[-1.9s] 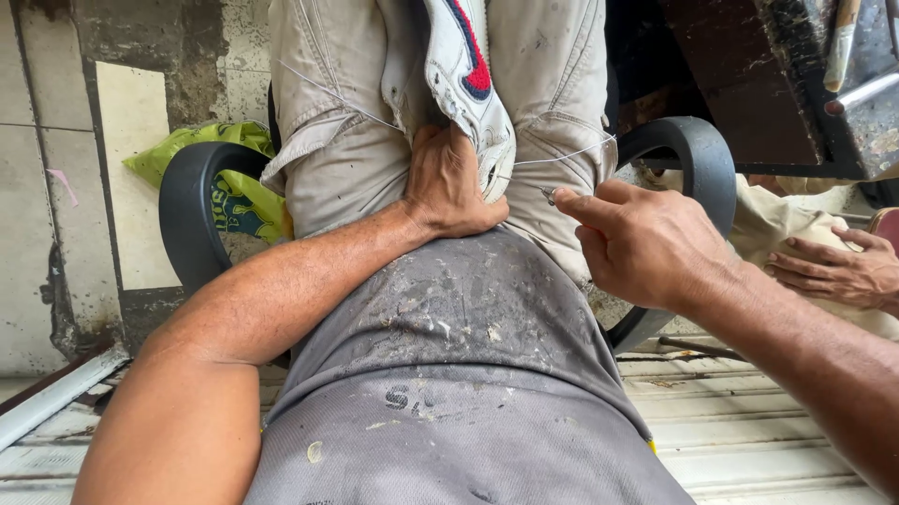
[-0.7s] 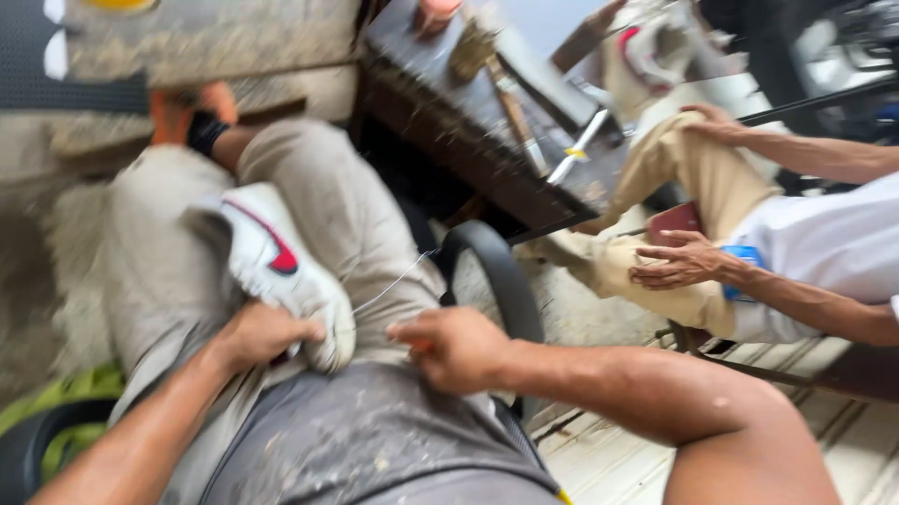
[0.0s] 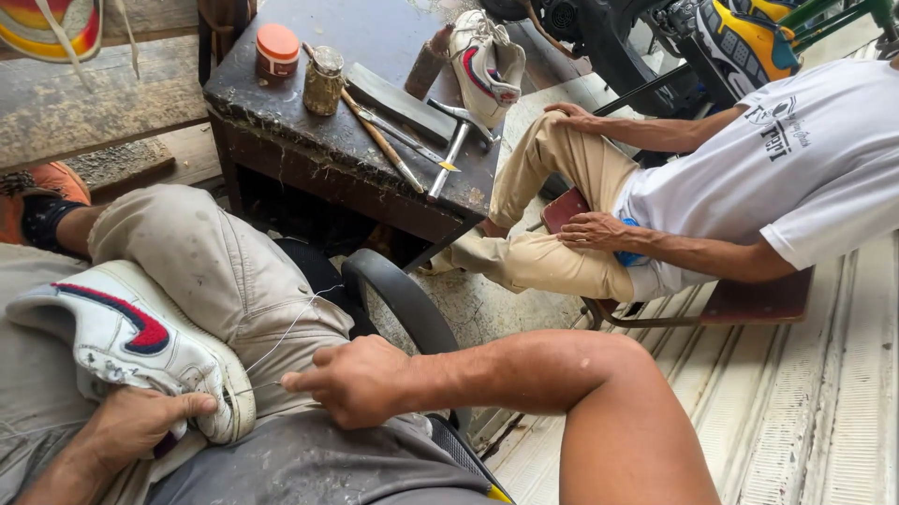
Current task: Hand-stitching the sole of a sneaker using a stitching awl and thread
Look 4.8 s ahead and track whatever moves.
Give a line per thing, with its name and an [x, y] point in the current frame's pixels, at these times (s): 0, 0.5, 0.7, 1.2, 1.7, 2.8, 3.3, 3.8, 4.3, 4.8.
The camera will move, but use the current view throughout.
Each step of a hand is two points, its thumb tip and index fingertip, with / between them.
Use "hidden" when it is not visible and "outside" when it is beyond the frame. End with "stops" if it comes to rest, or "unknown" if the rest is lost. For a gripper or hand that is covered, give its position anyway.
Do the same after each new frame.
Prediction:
white sneaker with red swoosh: [140, 344] [141, 344] [140, 347] [141, 347] [139, 346] [104, 375] [125, 395] [114, 404] [99, 350] [98, 333]
orange-handled stitching awl: [298, 382] [302, 382] [290, 381] [298, 386] [298, 386] [337, 305] [357, 314] [344, 330] [327, 267] [278, 286]
white stitching thread: [284, 337] [284, 337] [284, 337] [284, 337] [284, 337] [284, 337] [284, 337] [284, 337] [284, 337] [198, 355]
left hand: [216, 405]/[180, 430] [214, 404]/[179, 420] [214, 403]/[207, 371] [213, 403]/[201, 368] [210, 402]/[203, 378] [220, 395]/[190, 423] [211, 416]/[234, 391] [214, 416]/[235, 409] [193, 329]/[195, 329] outside/[56, 328]
right hand: [324, 397]/[279, 379] [316, 395]/[285, 380] [319, 396]/[280, 382] [308, 402]/[281, 383] [310, 397]/[279, 382] [257, 355]/[268, 348] [270, 366]/[285, 350] [259, 379]/[273, 376] [251, 311]/[260, 310] [160, 397]/[196, 371]

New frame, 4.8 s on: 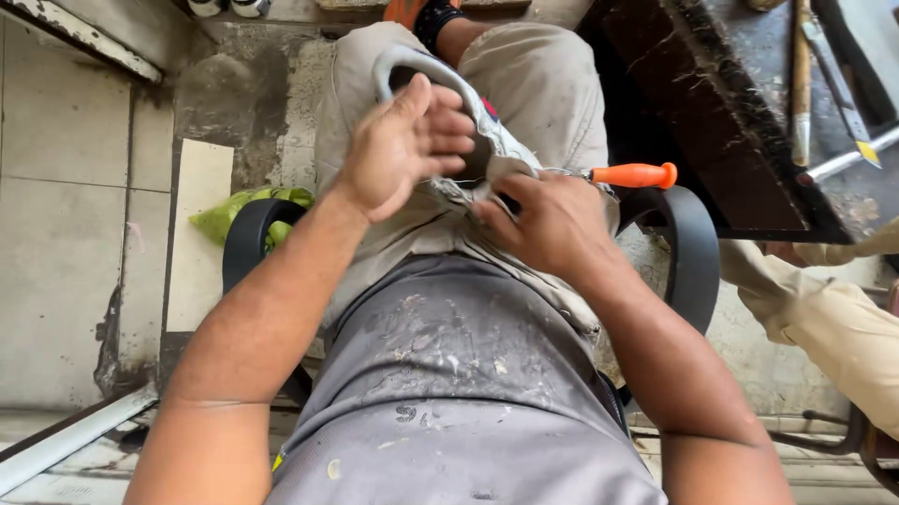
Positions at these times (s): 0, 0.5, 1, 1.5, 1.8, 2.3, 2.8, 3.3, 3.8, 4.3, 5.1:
white sneaker with red swoosh: [471, 126] [465, 145] [483, 147] [462, 149] [454, 153] [458, 140] [467, 150] [470, 148] [472, 150] [465, 157] [480, 164]
orange-handled stitching awl: [615, 175] [615, 175] [615, 175] [615, 175] [659, 220] [651, 237] [696, 201] [530, 276] [542, 275] stops
white stitching thread: [408, 174] [432, 157] [446, 157] [355, 167] [355, 167] [355, 167] [365, 155] [580, 197] [572, 191] [574, 201] [613, 225]
left hand: [418, 80]/[459, 105] [378, 151]/[357, 104] [396, 124]/[413, 90] [533, 209]/[535, 191] [512, 221]/[518, 195] [517, 188]/[502, 181] [504, 150]/[485, 164] [503, 156]/[493, 170] [500, 155]/[484, 164] [493, 164]/[485, 178] [295, 125]/[271, 148]
right hand: [477, 206]/[503, 203] [493, 246]/[506, 206] [485, 256]/[496, 215] [557, 204]/[554, 178] [557, 201]/[565, 214] [569, 196]/[561, 191] [556, 202]/[608, 200] [504, 282]/[512, 267] [653, 227]/[637, 198] [623, 231]/[636, 146] outside/[848, 289]

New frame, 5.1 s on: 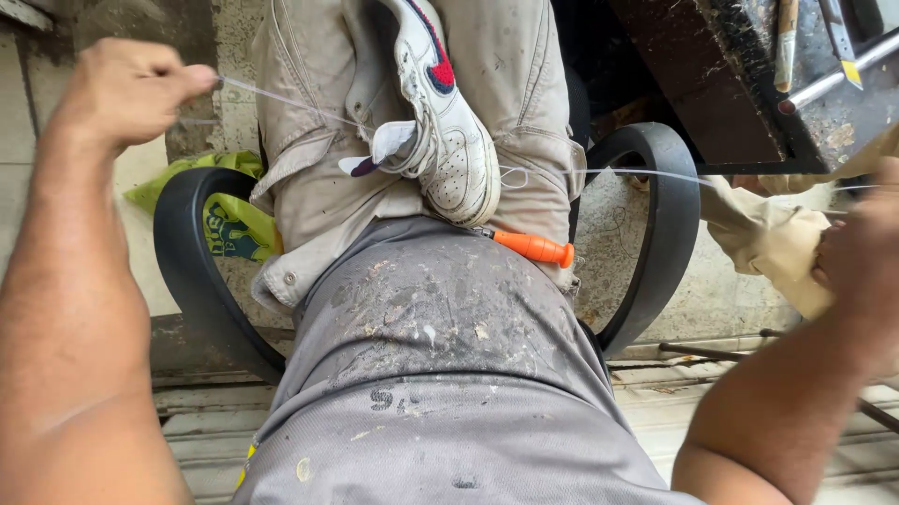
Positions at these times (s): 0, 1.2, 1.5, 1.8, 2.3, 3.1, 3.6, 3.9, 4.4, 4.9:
orange-handled stitching awl: [517, 243] [502, 240] [513, 240] [635, 247] [538, 172] [571, 221] [560, 244] [561, 230] [568, 211] [547, 216]
white stitching thread: [590, 171] [224, 63] [549, 176] stops
left hand: [214, 77]/[189, 107] [80, 26]/[57, 18] [387, 72]/[388, 42] [461, 205]/[452, 172] [476, 189]/[432, 179] [490, 203]/[445, 149] [489, 203]/[450, 154] [486, 205]/[451, 153] [482, 201]/[450, 142] [479, 200]/[451, 144]
right hand: [887, 159]/[824, 218] [489, 231]/[515, 164] [514, 251]/[523, 233] [590, 280]/[610, 267] [483, 197]/[511, 193] [563, 240]/[574, 206] [566, 256]/[554, 227] [579, 239]/[563, 218] [591, 210]/[565, 204] [555, 221]/[555, 228]

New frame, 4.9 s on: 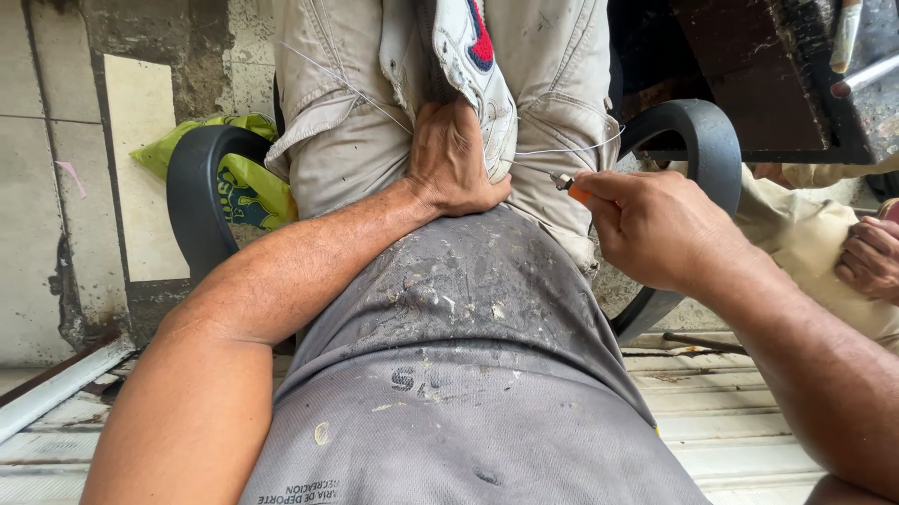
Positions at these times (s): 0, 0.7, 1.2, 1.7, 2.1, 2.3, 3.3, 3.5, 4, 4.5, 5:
orange-handled stitching awl: [577, 189] [579, 197] [581, 208] [562, 208] [564, 208] [560, 208] [552, 202] [561, 213] [553, 202] [549, 199] [547, 184]
left hand: [499, 172]/[474, 110] [503, 178]/[476, 118] [483, 177]/[458, 152] [500, 167]/[486, 147] [485, 171]/[479, 148] [479, 172]/[478, 150] [483, 167]/[477, 150] [483, 166]/[480, 145] [481, 167]/[479, 146] [485, 166]/[477, 146] [490, 165]/[464, 126]
right hand: [583, 197]/[581, 205] [585, 213]/[571, 200] [585, 217]/[571, 203] [569, 233]/[556, 213] [566, 232]/[547, 208] [566, 232]/[547, 204] [563, 228]/[542, 207] [553, 225]/[543, 202] [554, 223]/[537, 206] [550, 224]/[539, 209] [546, 207]/[538, 189]

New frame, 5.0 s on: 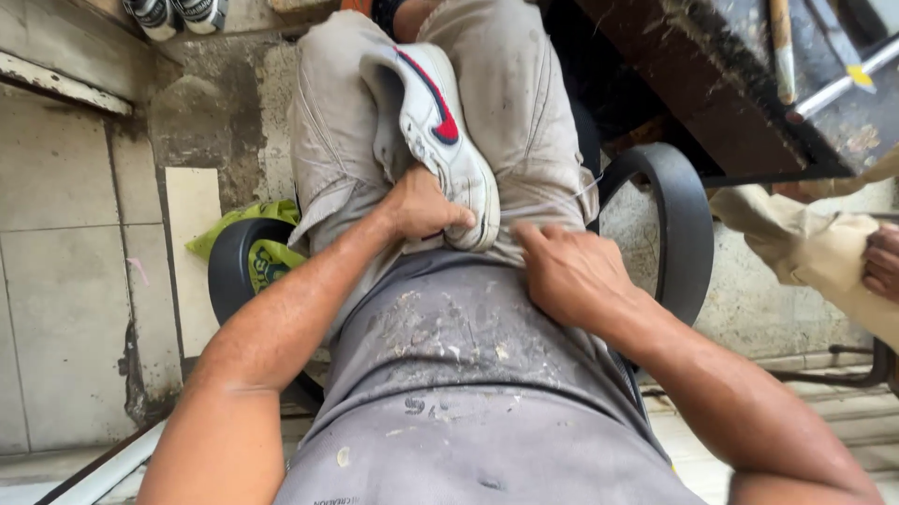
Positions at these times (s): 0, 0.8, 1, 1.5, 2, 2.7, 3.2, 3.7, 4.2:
white sneaker with red swoosh: [440, 143] [434, 151] [429, 151] [429, 115] [431, 90] [409, 103] [422, 116] [423, 138] [419, 143]
orange-handled stitching awl: [525, 236] [650, 209] [638, 214] [665, 86] [622, 82] [622, 82] [638, 67] [652, 119] [644, 155]
white stitching thread: [552, 206] [552, 206] [552, 206] hidden hidden [322, 66] [325, 122] [328, 170] [328, 170]
left hand: [476, 225]/[453, 193] [497, 214]/[505, 200] [481, 213]/[492, 201] [517, 116]/[502, 146] [490, 126]/[464, 108] [202, 46]/outside [495, 117]/[440, 139] [458, 138]/[486, 138] [491, 169]/[501, 144]
right hand: [529, 256]/[522, 240] [535, 201]/[548, 202] [522, 200]/[540, 202] [543, 112]/[557, 116] [496, 61]/[479, 42] [466, 145]/[471, 143] [547, 114]/[537, 101] [552, 132]/[551, 148] [551, 152]/[543, 158]

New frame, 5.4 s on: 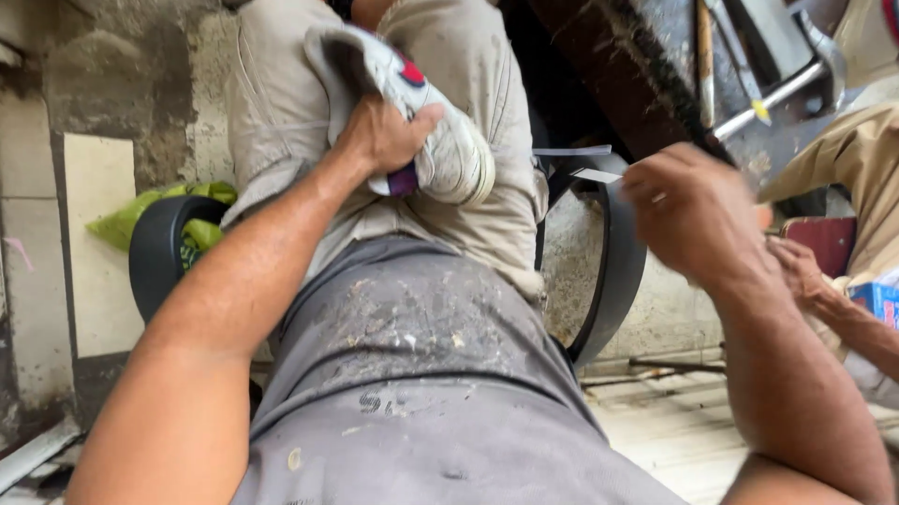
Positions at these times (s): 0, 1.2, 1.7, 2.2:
orange-handled stitching awl: [632, 182] [490, 244] stops
white stitching thread: [569, 151] [539, 154] [553, 192] [578, 98]
right hand: [639, 189]/[616, 189] [606, 146]/[622, 130] [669, 243]/[657, 186] [581, 121]/[623, 42]

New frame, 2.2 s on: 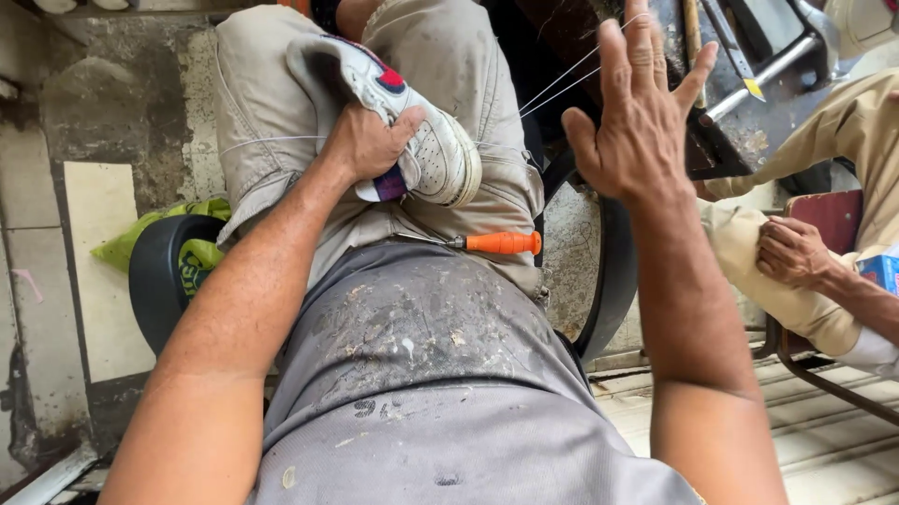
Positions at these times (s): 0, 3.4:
left hand: [421, 111]/[406, 116] [290, 74]/[300, 55]
right hand: [567, 111]/[604, 28] [475, 250]/[493, 236]

